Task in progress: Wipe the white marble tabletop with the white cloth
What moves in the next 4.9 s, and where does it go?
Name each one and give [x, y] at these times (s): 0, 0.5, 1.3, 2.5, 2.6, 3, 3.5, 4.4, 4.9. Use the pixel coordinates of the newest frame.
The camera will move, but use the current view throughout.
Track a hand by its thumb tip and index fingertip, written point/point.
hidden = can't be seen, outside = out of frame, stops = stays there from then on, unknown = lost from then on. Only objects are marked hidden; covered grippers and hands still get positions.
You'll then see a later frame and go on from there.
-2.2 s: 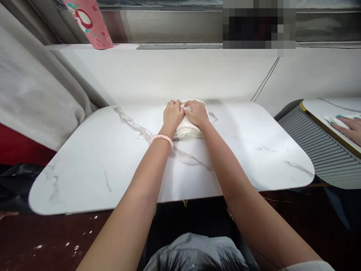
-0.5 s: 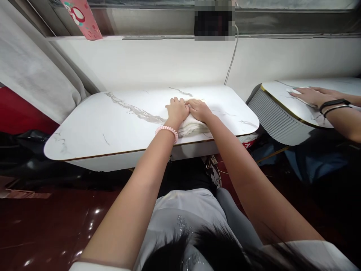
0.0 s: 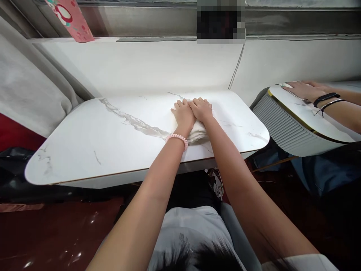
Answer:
folded white cloth: [193, 124] [195, 106] [196, 103] [216, 127] [217, 127] [215, 121] [215, 103] [220, 105] [230, 116]
left hand: [189, 106]/[188, 104] [193, 90]/[193, 92] [193, 87]/[194, 88] [213, 109]/[212, 110] [214, 109]/[213, 110] [213, 103]/[212, 104] [213, 86]/[212, 87] [219, 91]/[217, 92] [231, 99]/[227, 100]
right hand: [190, 102]/[192, 108] [198, 88]/[195, 94] [199, 88]/[196, 89] [220, 109]/[215, 111] [221, 109]/[216, 112] [219, 102]/[215, 104] [218, 86]/[215, 88] [225, 92]/[220, 93] [234, 101]/[230, 101]

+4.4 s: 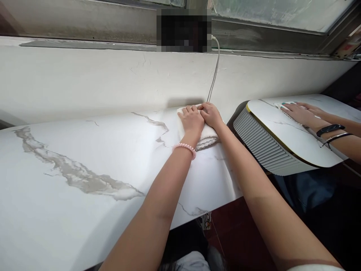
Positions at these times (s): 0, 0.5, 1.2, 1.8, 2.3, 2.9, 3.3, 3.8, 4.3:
folded white cloth: [199, 126] [211, 141] [223, 162] [218, 141] [207, 123] [205, 123] [199, 128] [195, 146] [196, 156]
left hand: [195, 112]/[194, 111] [209, 123]/[206, 122] [224, 142]/[219, 140] [215, 123]/[213, 122] [202, 107]/[200, 107] [198, 107]/[197, 107] [195, 111]/[194, 111] [190, 126]/[191, 125] [191, 134]/[191, 132]
right hand: [203, 111]/[198, 112] [214, 124]/[209, 123] [229, 142]/[223, 139] [221, 122]/[216, 121] [206, 107]/[203, 107] [204, 107]/[200, 107] [202, 111]/[197, 112] [195, 125]/[188, 124] [201, 131]/[194, 131]

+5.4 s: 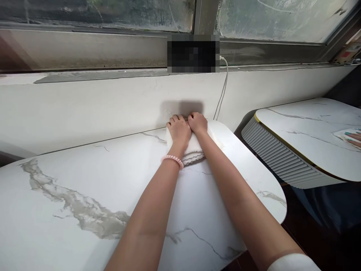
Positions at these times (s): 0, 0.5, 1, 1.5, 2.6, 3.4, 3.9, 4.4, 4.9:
folded white cloth: [191, 142] [192, 154] [195, 183] [194, 194] [167, 148] [164, 161] [167, 158] stops
left hand: [183, 120]/[181, 120] [179, 134]/[179, 134] [183, 159]/[180, 155] [179, 170]/[177, 164] [154, 125]/[153, 125] [151, 138]/[151, 137] stops
right hand: [190, 117]/[188, 121] [190, 129]/[185, 133] [194, 151]/[189, 156] [193, 160]/[187, 166] [164, 121]/[161, 125] [163, 134]/[158, 138] [169, 109]/[162, 110] [180, 61]/[186, 46] [176, 61]/[184, 44]

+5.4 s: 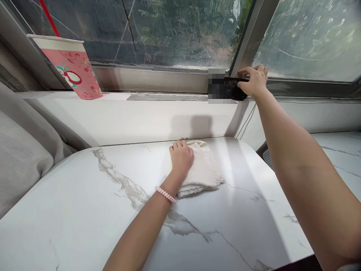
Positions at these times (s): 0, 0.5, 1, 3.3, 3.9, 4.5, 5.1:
folded white cloth: [196, 167] [196, 168] [196, 167] hidden [190, 202] [150, 233] [134, 164]
right hand: [236, 84]/[237, 76] [225, 89]/[234, 75] [229, 95]/[239, 80] [194, 150]/[187, 149] [189, 178]/[183, 170] [148, 202]/[146, 193] [128, 147]/[130, 149]

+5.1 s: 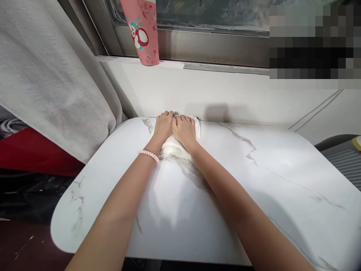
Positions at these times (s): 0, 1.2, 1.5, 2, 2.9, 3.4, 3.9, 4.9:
folded white cloth: [177, 138] [117, 235] [97, 236] [128, 154] [137, 138] [127, 169] [131, 199] [171, 137]
left hand: [173, 121]/[175, 118] [102, 207]/[107, 191] [86, 203]/[90, 187] [133, 136]/[136, 130] [139, 124]/[142, 118] [128, 152]/[133, 140] [130, 174]/[135, 160] [168, 121]/[168, 118]
right hand: [175, 120]/[174, 123] [90, 224]/[106, 196] [67, 219]/[84, 195] [124, 135]/[129, 131] [133, 122]/[138, 121] [119, 154]/[128, 146] [124, 181]/[130, 169] [169, 119]/[168, 122]

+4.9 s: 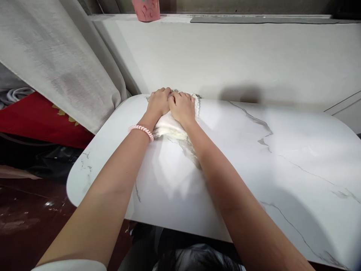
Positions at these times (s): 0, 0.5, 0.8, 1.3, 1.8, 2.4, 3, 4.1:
folded white cloth: [174, 117] [174, 119] [179, 130] [192, 157] [208, 177] [222, 136] [226, 116] [264, 179]
left hand: [172, 98]/[172, 96] [174, 102]/[175, 98] [178, 112]/[179, 107] [189, 135]/[190, 130] [207, 155]/[204, 146] [227, 119]/[223, 114] [230, 98]/[226, 95] [268, 158]/[257, 141]
right hand: [172, 95]/[171, 99] [175, 100]/[172, 102] [180, 112]/[176, 113] [196, 139]/[188, 137] [212, 156]/[204, 154] [232, 114]/[224, 120] [234, 94]/[225, 98] [278, 153]/[259, 146]

